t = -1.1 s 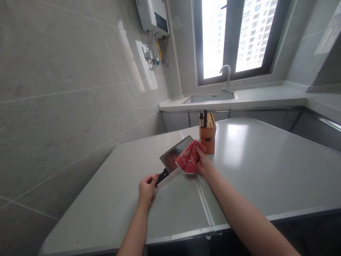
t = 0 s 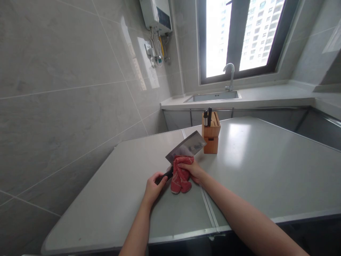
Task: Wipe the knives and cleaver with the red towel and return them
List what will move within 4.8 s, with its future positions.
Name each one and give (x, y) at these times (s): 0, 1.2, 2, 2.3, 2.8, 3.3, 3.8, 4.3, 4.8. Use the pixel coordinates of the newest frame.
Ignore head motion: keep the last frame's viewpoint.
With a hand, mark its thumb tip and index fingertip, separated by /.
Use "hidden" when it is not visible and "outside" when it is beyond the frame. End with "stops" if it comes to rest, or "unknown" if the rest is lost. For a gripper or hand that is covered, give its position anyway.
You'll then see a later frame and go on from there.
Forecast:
steel cleaver with black handle: (181, 151) (182, 151) (181, 159) (181, 159) (181, 161) (181, 157) (184, 153) (183, 154) (182, 151)
red towel: (181, 175) (183, 173) (197, 154) (199, 154) (201, 153) (192, 161) (181, 173) (178, 180) (180, 177)
right hand: (179, 166)/(178, 160) (180, 163)/(181, 158) (202, 144)/(203, 143) (205, 142)/(205, 142) (210, 142)/(209, 141) (197, 150)/(196, 148) (181, 165)/(180, 159) (176, 177)/(174, 166) (177, 168)/(175, 158)

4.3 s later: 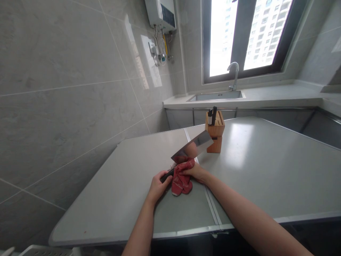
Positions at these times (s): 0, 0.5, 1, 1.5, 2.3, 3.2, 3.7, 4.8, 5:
red towel: (182, 178) (184, 175) (185, 171) (189, 164) (198, 153) (182, 175) (181, 176) (180, 178) (179, 178)
left hand: (172, 176)/(172, 178) (168, 172)/(171, 177) (170, 173)/(171, 178) (169, 172)/(169, 177) (162, 170)/(163, 175) (172, 176)/(172, 175) stops
right hand: (180, 174)/(177, 163) (181, 166)/(179, 156) (183, 161)/(183, 156) (189, 153)/(189, 151) (204, 143)/(204, 144) (181, 167)/(178, 157) (179, 168)/(177, 158) (179, 169)/(176, 160) (178, 169)/(176, 160)

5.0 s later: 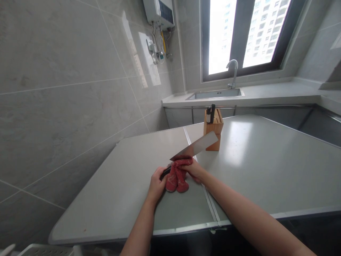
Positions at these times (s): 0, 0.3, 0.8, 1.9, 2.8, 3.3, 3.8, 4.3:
steel cleaver with black handle: (189, 151) (185, 149) (182, 145) (189, 150) (185, 147) (182, 144) (185, 143) (184, 139)
left hand: (169, 172)/(171, 171) (168, 172)/(169, 170) (168, 172)/(168, 169) (171, 174)/(171, 172) (169, 173)/(169, 172) (168, 172)/(169, 171) (172, 174)/(175, 170) (166, 166)/(168, 165)

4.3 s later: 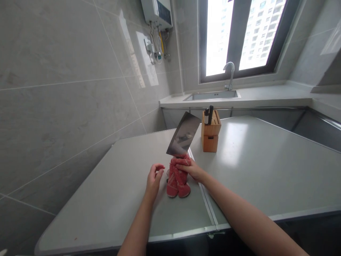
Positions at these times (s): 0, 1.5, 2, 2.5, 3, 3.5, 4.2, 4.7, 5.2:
steel cleaver with black handle: (182, 140) (155, 150) (150, 155) (143, 155) (135, 162) (146, 158) (153, 158) (143, 162) (136, 166)
red towel: (178, 178) (177, 190) (181, 188) (181, 188) (181, 188) (182, 189) (186, 191) (187, 190) (189, 187)
right hand: (176, 166)/(174, 157) (167, 182)/(164, 170) (172, 182)/(168, 176) (169, 181)/(167, 178) (170, 182)/(168, 175) (170, 179)/(165, 168) (174, 168)/(169, 166) (175, 175)/(172, 177) (175, 173)/(173, 173)

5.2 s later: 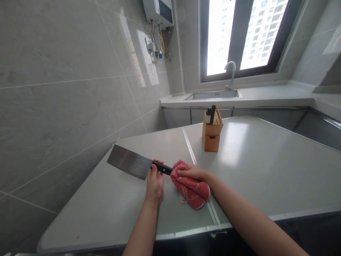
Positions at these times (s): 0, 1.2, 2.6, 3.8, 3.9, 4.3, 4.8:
steel cleaver with black handle: (138, 165) (152, 160) (143, 162) (254, 90) (250, 97) (250, 106) (249, 107)
red towel: (191, 186) (189, 172) (185, 177) stops
left hand: (154, 164)/(157, 161) (166, 166)/(170, 165) (172, 169)/(167, 158) (179, 174)/(178, 164) (178, 174)/(177, 163) (175, 171)/(175, 163) (176, 172)/(176, 163)
right hand: (177, 173)/(174, 172) (183, 160)/(186, 150) (175, 170)/(172, 170) (303, 85)/(300, 80) (296, 91)/(292, 89) (290, 98)/(288, 95) (280, 84)/(285, 88)

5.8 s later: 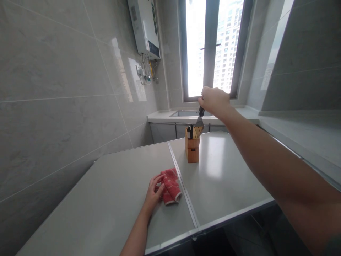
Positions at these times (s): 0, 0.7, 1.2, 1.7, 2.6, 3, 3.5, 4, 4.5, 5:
steel cleaver with black handle: (199, 123) (198, 121) (197, 120) (198, 123) (197, 125) (197, 125) (196, 124) (197, 123) (201, 123) (225, 120)
wooden knife block: (192, 145) (192, 145) (192, 145) (192, 145) (192, 145) (192, 145) (192, 145) (194, 146) (197, 144) (221, 141)
right hand: (198, 99)/(202, 97) (196, 100)/(199, 100) (193, 107)/(197, 106) (194, 114)/(197, 114) (195, 119)/(197, 118) (194, 121)/(198, 116) (193, 121)/(199, 118) (187, 144)/(200, 136) (192, 141)/(202, 136) (216, 140)/(228, 133)

